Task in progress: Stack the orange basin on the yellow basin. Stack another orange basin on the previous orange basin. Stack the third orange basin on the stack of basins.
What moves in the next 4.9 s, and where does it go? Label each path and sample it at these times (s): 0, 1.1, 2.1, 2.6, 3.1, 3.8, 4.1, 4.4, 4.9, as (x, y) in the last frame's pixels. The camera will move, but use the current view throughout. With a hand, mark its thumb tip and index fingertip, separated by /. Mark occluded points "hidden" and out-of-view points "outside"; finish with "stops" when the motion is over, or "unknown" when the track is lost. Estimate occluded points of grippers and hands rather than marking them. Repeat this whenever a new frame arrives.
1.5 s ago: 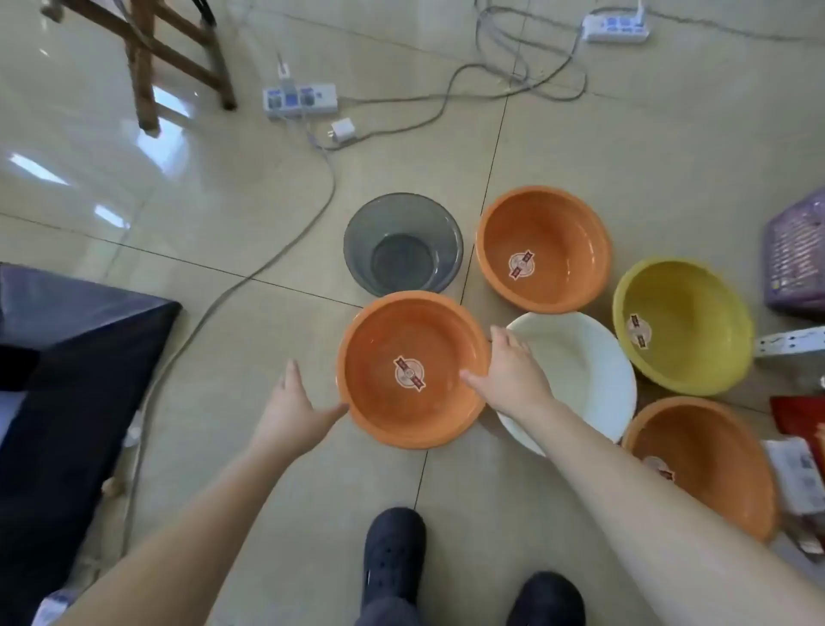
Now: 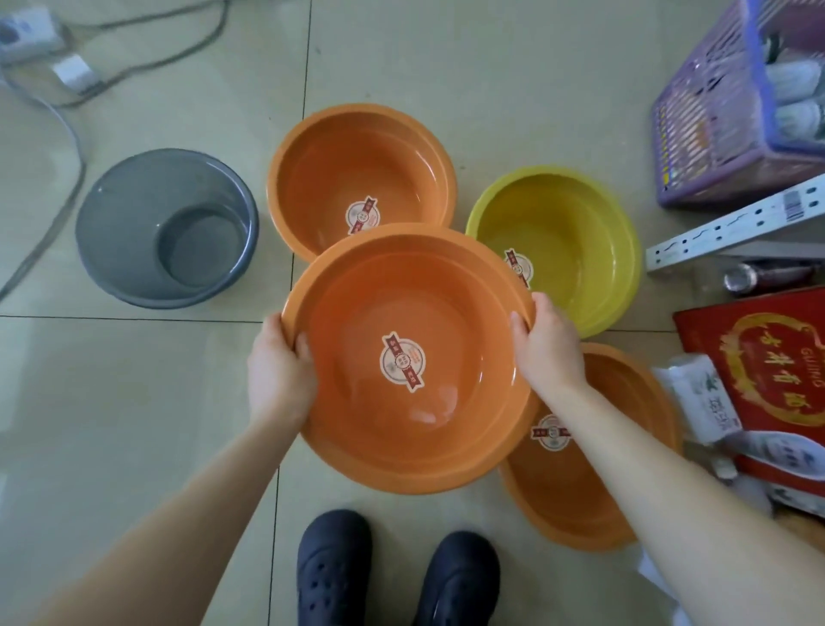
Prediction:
orange plastic basin: (410, 358) (561, 254) (417, 359) (414, 369) (392, 357) (392, 357) hidden hidden hidden
orange plastic basin: (586, 452) (586, 452) (586, 452) (586, 452) (586, 452) (667, 406) (448, 362) (414, 374) (416, 385)
left hand: (298, 327)/(300, 323) (493, 247)/(470, 213) (311, 368)/(301, 359) (327, 384)/(322, 344) (599, 405)/(578, 337) (561, 311)/(565, 258) (334, 329)/(326, 282) (300, 371)/(299, 333) (330, 318)/(284, 293)
right hand: (517, 306)/(532, 288) (631, 288)/(649, 285) (516, 352)/(531, 346) (508, 358)/(525, 350) (664, 516)/(722, 522) (795, 453)/(810, 450) (567, 349)/(572, 344) (515, 357)/(523, 350) (480, 316)/(513, 303)

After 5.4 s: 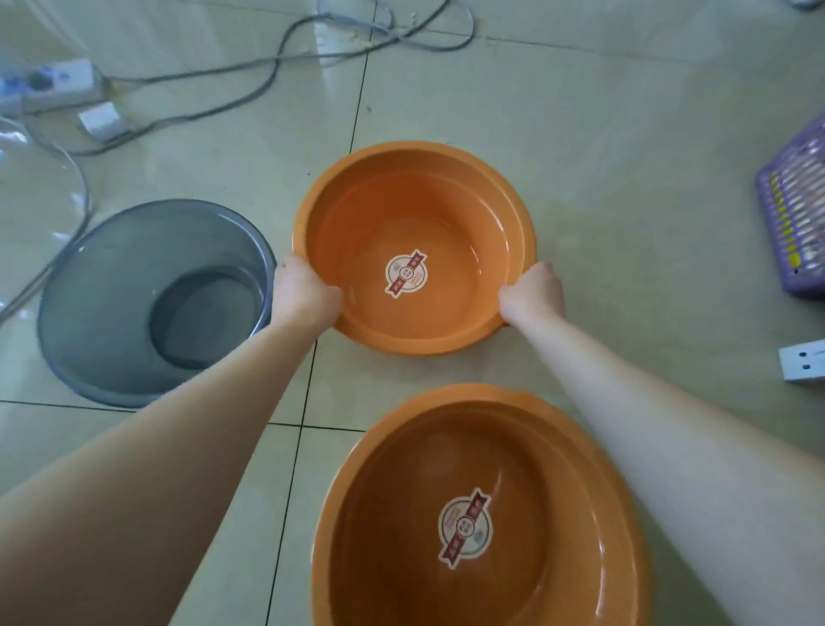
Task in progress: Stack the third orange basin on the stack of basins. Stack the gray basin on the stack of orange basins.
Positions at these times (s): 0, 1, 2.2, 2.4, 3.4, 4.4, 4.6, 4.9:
orange plastic basin: (414, 248) (493, 577) (476, 542) (476, 542) (476, 542) (476, 542) (476, 542) (469, 542)
gray translucent basin: (155, 301) (155, 301) (155, 301) (171, 298) (536, 590) (490, 585) (490, 585) (479, 564)
left hand: (329, 291)/(307, 266) outside/(290, 581) (0, 346)/outside (86, 343)/(32, 332) (323, 585)/(286, 575) (362, 600)/(261, 533) (388, 595)/(277, 515) (376, 586)/(325, 570)
right hand: (511, 286)/(530, 279) outside/(689, 617) (206, 298)/(251, 244) (254, 293)/(274, 226) (723, 552)/(749, 516) (611, 587)/(699, 495) (607, 605)/(705, 517) (582, 590)/(628, 578)

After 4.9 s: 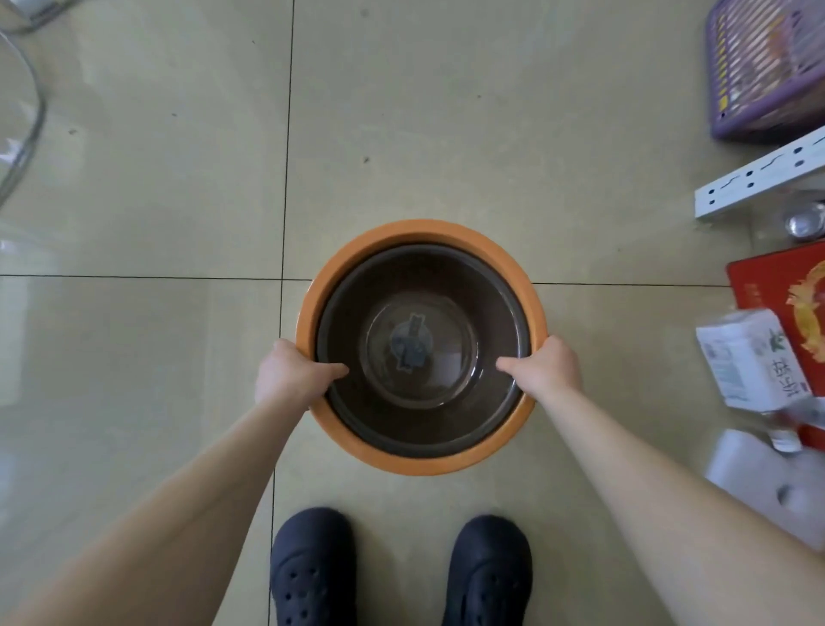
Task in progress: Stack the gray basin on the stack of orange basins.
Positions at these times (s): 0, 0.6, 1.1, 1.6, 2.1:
orange plastic basin: (420, 347) (524, 331) (755, 221) (680, 221) (648, 224)
gray translucent basin: (421, 348) (546, 323) (821, 193) (710, 210) (670, 216)
left hand: (347, 366)/(309, 363) (421, 300)/(387, 286) (685, 153)/(625, 143) (624, 194)/(589, 190) (598, 202)/(566, 196)
right hand: (496, 359)/(533, 354) (661, 356)/(689, 369) outside (779, 253)/(790, 261) (730, 254)/(744, 264)

